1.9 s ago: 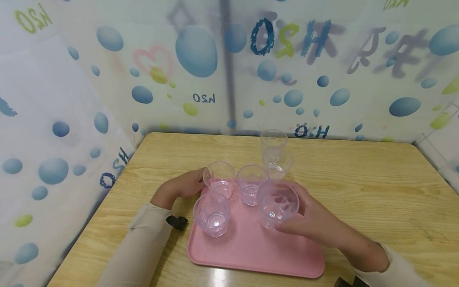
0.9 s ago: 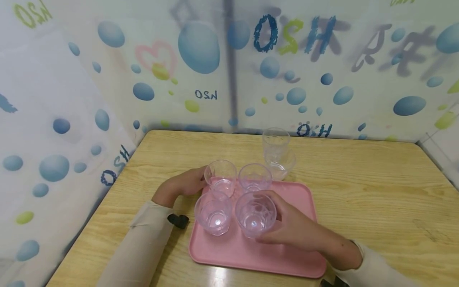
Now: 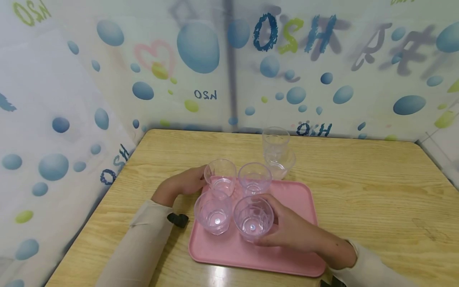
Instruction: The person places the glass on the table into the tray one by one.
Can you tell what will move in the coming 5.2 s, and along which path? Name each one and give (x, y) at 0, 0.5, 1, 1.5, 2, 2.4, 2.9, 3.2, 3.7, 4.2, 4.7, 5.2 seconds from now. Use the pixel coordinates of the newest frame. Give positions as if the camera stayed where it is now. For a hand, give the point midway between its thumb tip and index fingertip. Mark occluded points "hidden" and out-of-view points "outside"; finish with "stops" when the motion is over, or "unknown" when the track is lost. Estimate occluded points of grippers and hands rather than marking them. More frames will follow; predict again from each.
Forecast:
right hand: (248, 219) (249, 220) (249, 220) (251, 219) (257, 216) (262, 211) (270, 198) (273, 190) (280, 179) (284, 174) (287, 171) (289, 164)

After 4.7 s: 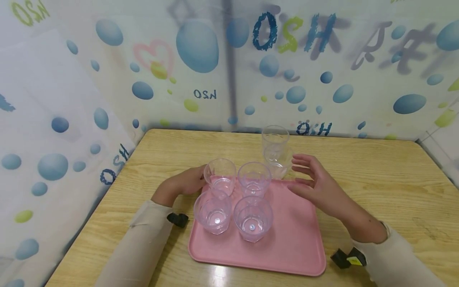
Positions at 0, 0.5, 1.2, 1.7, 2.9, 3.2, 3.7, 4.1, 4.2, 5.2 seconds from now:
clear plastic glass: (278, 162) (278, 162) (278, 162) (278, 161) (279, 161) (281, 161) (287, 164) (288, 169) (289, 170) (290, 185)
right hand: (286, 171) (289, 163) (284, 157) (279, 157) (277, 157) (280, 157) (286, 159) (287, 165) (288, 167) (289, 181)

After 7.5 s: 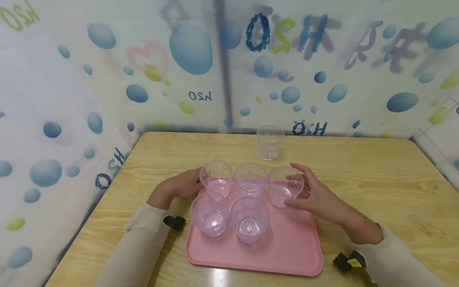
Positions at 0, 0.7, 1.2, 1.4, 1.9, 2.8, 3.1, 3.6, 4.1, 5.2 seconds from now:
right hand: (284, 182) (288, 180) (297, 166) (298, 161) (289, 151) (277, 141) (274, 138) (271, 136) (270, 137) (274, 139)

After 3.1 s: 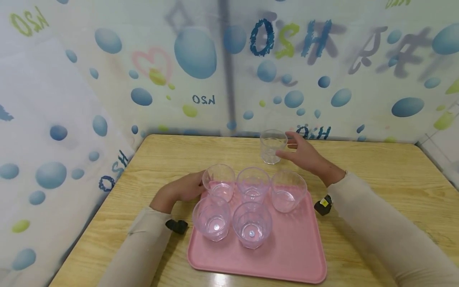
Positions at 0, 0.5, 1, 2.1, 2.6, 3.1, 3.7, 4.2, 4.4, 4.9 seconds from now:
clear plastic glass: (273, 147) (273, 146) (273, 146) (276, 149) (280, 150) (292, 153) (310, 157) (322, 166) (325, 172) (330, 185)
right hand: (277, 142) (275, 140) (273, 140) (277, 142) (280, 144) (292, 145) (313, 149) (325, 159) (328, 165) (333, 180)

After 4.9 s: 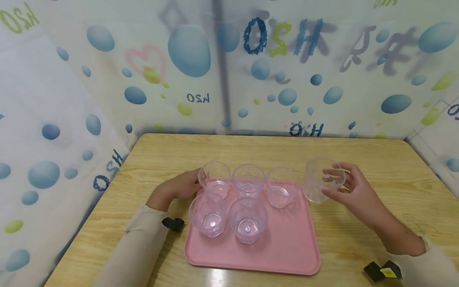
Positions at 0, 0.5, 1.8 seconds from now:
clear plastic glass: (323, 180) (319, 198) (295, 223)
right hand: (325, 175) (320, 194) (296, 222)

